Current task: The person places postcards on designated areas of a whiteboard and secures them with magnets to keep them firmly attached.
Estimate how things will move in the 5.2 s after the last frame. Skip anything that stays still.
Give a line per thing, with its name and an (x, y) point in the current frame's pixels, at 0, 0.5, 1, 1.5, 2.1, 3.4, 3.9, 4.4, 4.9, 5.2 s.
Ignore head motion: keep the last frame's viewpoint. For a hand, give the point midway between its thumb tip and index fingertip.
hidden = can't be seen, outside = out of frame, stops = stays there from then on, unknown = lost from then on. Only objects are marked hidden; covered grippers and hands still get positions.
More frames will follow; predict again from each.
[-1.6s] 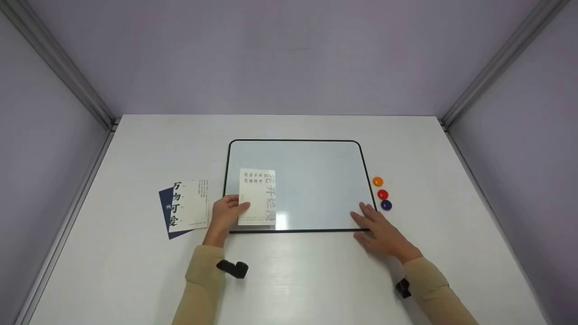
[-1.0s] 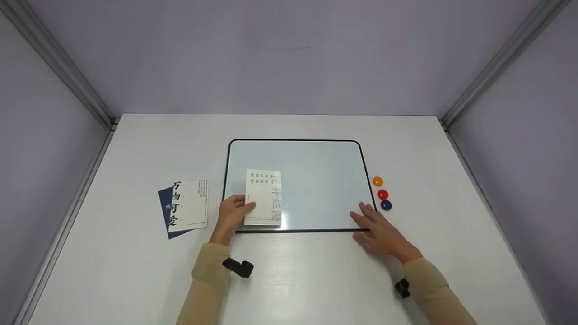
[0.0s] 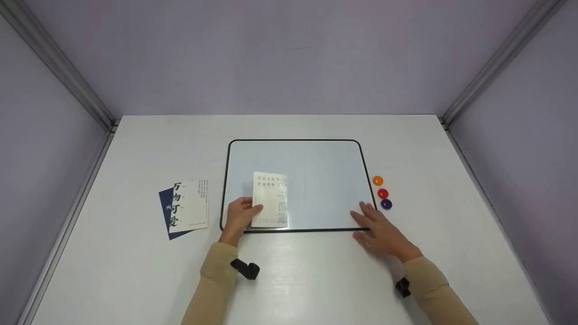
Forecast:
left hand: (261, 202) (261, 203) (261, 204) (263, 205) (264, 206) (262, 204) (270, 211) (277, 221) (277, 226) (277, 227)

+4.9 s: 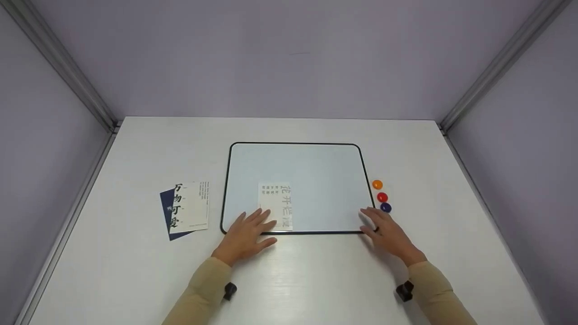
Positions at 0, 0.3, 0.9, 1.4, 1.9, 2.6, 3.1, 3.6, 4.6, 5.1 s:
right hand: (361, 217) (365, 216) (375, 209) (380, 207) (385, 205) (387, 205) (385, 205) stops

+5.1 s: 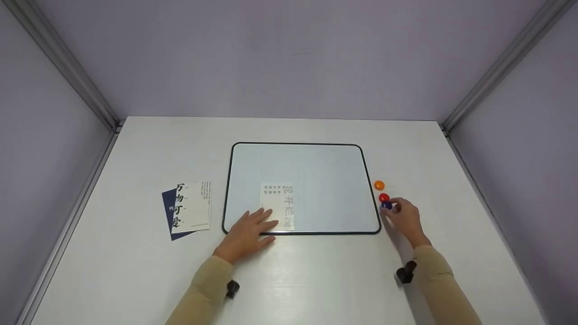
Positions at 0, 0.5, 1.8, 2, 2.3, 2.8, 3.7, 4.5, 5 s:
round blue magnet: (387, 205) (383, 203) (363, 199) (359, 198) (354, 197) (345, 196) (333, 196) (323, 193) (316, 192)
right hand: (385, 204) (382, 202) (362, 198) (358, 198) (353, 198) (344, 197) (332, 197) (322, 193) (315, 192)

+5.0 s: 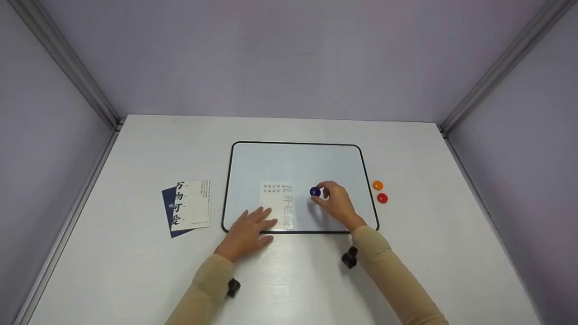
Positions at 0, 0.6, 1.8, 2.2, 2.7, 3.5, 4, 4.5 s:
round blue magnet: (315, 191) (308, 190) (295, 186) (291, 185) (286, 181) (281, 180) stops
right hand: (314, 192) (307, 190) (296, 187) (291, 184) (287, 181) (281, 179) stops

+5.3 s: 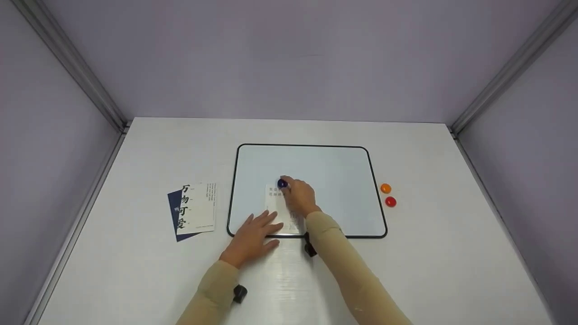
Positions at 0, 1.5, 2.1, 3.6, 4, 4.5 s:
left hand: (282, 230) (284, 226) (284, 225) (270, 218) (265, 217) (260, 216)
right hand: (283, 181) (283, 185) (287, 192) (324, 205) (334, 212) (345, 217)

